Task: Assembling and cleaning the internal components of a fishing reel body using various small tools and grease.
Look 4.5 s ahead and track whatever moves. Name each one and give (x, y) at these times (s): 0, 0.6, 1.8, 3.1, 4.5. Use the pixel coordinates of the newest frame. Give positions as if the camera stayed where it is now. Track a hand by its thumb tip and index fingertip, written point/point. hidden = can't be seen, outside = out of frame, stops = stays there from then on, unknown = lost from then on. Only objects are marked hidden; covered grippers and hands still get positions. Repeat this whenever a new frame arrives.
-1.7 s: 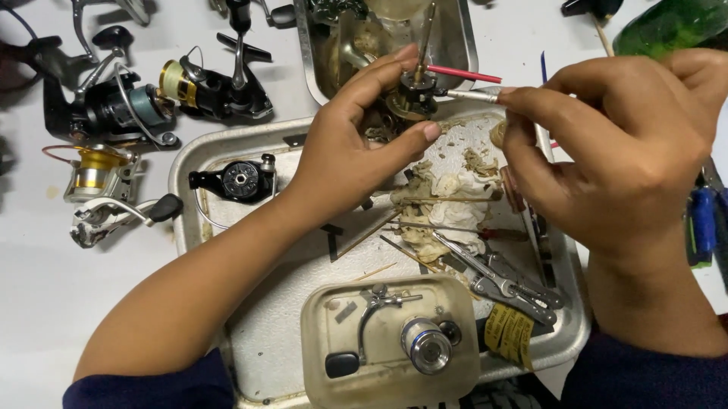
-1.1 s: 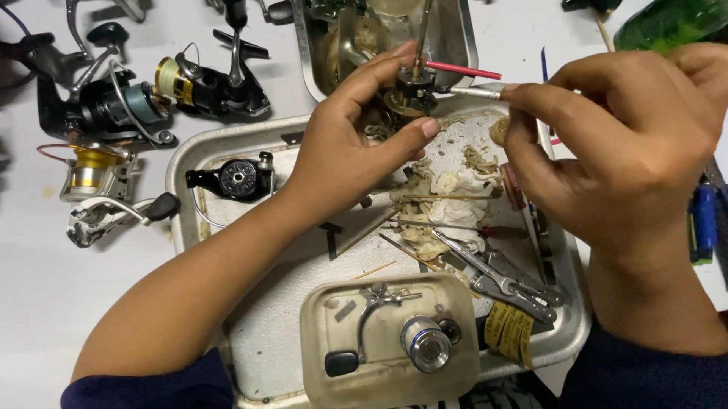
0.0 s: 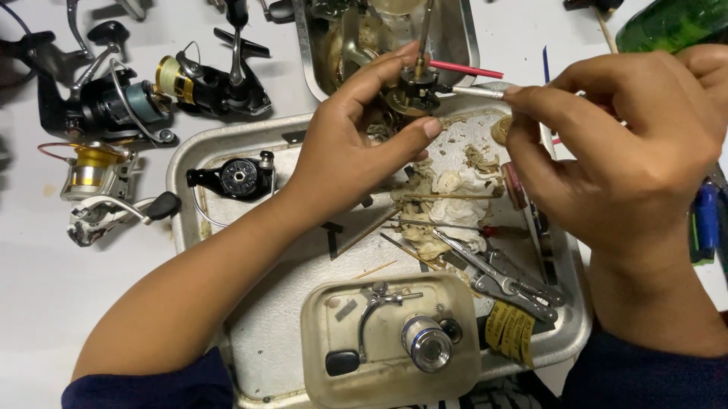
silver fishing reel body with shaft: (405, 98) (407, 99) (410, 101) (417, 111) (419, 113)
small red-handled paintbrush: (521, 97) (518, 101) (523, 102) (511, 108) (622, 62)
left hand: (436, 127)/(424, 52) (435, 126)/(423, 57) (437, 127)/(422, 52) (432, 128)/(440, 74) (433, 131)/(435, 70)
right hand: (517, 86)/(519, 90) (513, 91)/(513, 97) (520, 87)/(520, 100) (511, 99)/(505, 97) (628, 69)/(628, 45)

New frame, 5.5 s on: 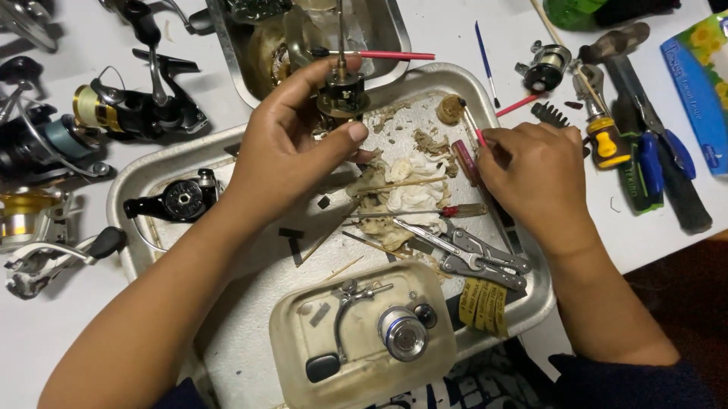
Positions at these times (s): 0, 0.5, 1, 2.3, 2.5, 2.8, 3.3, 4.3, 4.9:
left hand: (364, 131)/(348, 62) (367, 132)/(356, 67) (345, 116)/(342, 49) (352, 115)/(339, 46) (350, 113)/(340, 48) (355, 116)/(344, 50) stops
right hand: (485, 148)/(484, 137) (480, 135)/(484, 127) (355, 135)/(370, 111) (385, 110)/(389, 98) (381, 112)/(389, 96) (369, 128)/(387, 88) (368, 131)/(389, 76) (378, 120)/(388, 67) (380, 116)/(387, 65)

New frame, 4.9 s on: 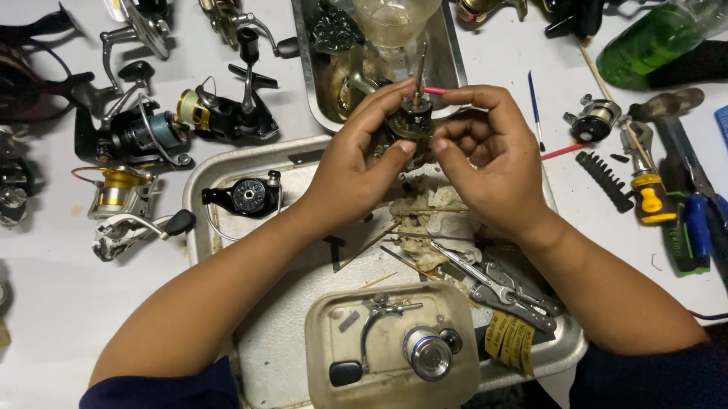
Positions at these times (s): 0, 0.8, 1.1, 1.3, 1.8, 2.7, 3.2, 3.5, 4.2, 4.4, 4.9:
right hand: (435, 142)/(448, 100) (425, 152)/(445, 102) (431, 147)/(445, 102) (436, 142)/(446, 99) (427, 151)/(445, 100) (423, 154)/(444, 101) (435, 146)/(446, 101) (434, 145)/(444, 101) (432, 145)/(444, 102) (439, 140)/(446, 100) (423, 152)/(442, 102)

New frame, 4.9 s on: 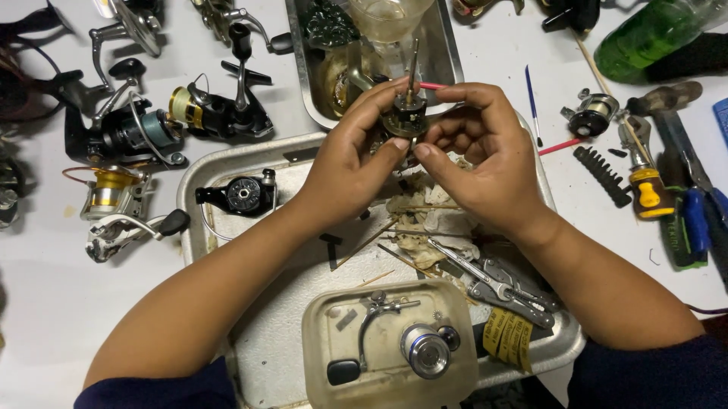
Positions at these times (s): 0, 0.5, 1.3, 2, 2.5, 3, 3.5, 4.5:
silver fishing reel body with shaft: (404, 124) (403, 127) (404, 134) (405, 135) (404, 149) (404, 155) (411, 156) (421, 154)
left hand: (407, 137)/(409, 82) (400, 140)/(417, 84) (396, 151)/(424, 91) (402, 153)/(426, 90) (402, 175)/(440, 112) (416, 176)/(445, 112) (408, 180)/(436, 94) (403, 177)/(434, 99)
right hand: (419, 148)/(438, 98) (420, 156)/(440, 105) (409, 168)/(440, 111) (410, 167)/(443, 115) (410, 190)/(435, 150) (410, 187)/(434, 156) (404, 184)/(427, 125) (403, 182)/(424, 163)

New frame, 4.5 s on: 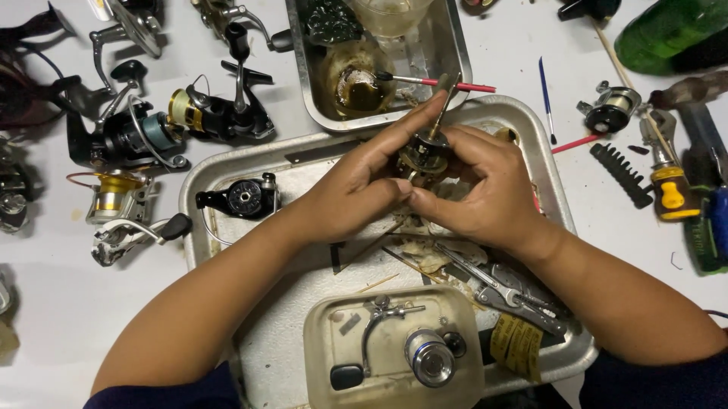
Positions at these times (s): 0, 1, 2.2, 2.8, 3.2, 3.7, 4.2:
silver fishing reel body with shaft: (424, 159) (423, 152) (421, 155) (431, 149) (467, 136) (547, 145) (526, 159)
left hand: (406, 184)/(438, 101) (415, 170)/(427, 96) (415, 173)/(420, 99) (421, 146)/(399, 59) (295, 84)/(283, 145) (424, 237)/(481, 214) (451, 231)/(446, 225)
right hand: (405, 188)/(428, 168) (413, 184)/(417, 163) (414, 184)/(414, 160) (418, 183)/(405, 133) (474, 165)/(438, 112) (559, 176)/(519, 110) (534, 188)/(503, 132)

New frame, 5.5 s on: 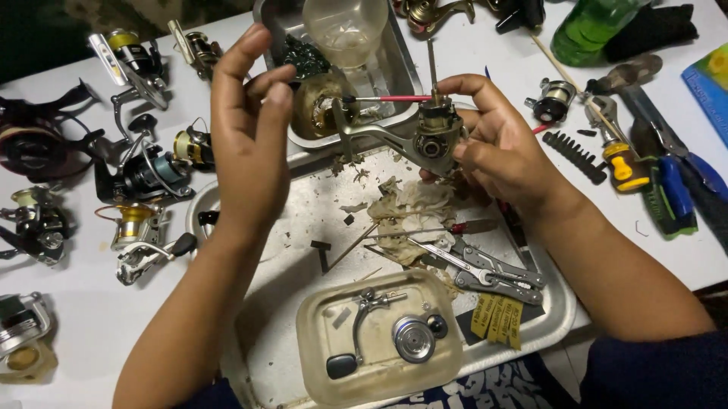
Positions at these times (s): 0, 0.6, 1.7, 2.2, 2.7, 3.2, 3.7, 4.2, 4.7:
silver fishing reel body with shaft: (430, 140) (390, 160) (314, 140) (311, 142) (315, 154) (317, 152) (305, 150) (278, 101) (274, 76)
thin screwdriver with red and clear handle: (447, 228) (447, 228) (447, 228) (447, 228) (447, 228) (447, 228) (447, 228) (497, 189) (420, 163)
left hand: (282, 88)/(263, 38) (433, 204)/(370, 110) (296, 145)/(317, 112) (308, 153)/(307, 112) (328, 164)/(307, 106) (323, 156)/(306, 115) (301, 156)/(294, 107) (259, 85)/(269, 53) (246, 57)/(263, 36)
right hand: (454, 149)/(437, 93) (403, 191)/(421, 124) (421, 212)/(422, 213) (426, 174)/(419, 174) (484, 121)/(490, 87) (482, 187)/(477, 173) (470, 232)/(464, 221) (506, 204)/(494, 188) (438, 191)/(421, 159)

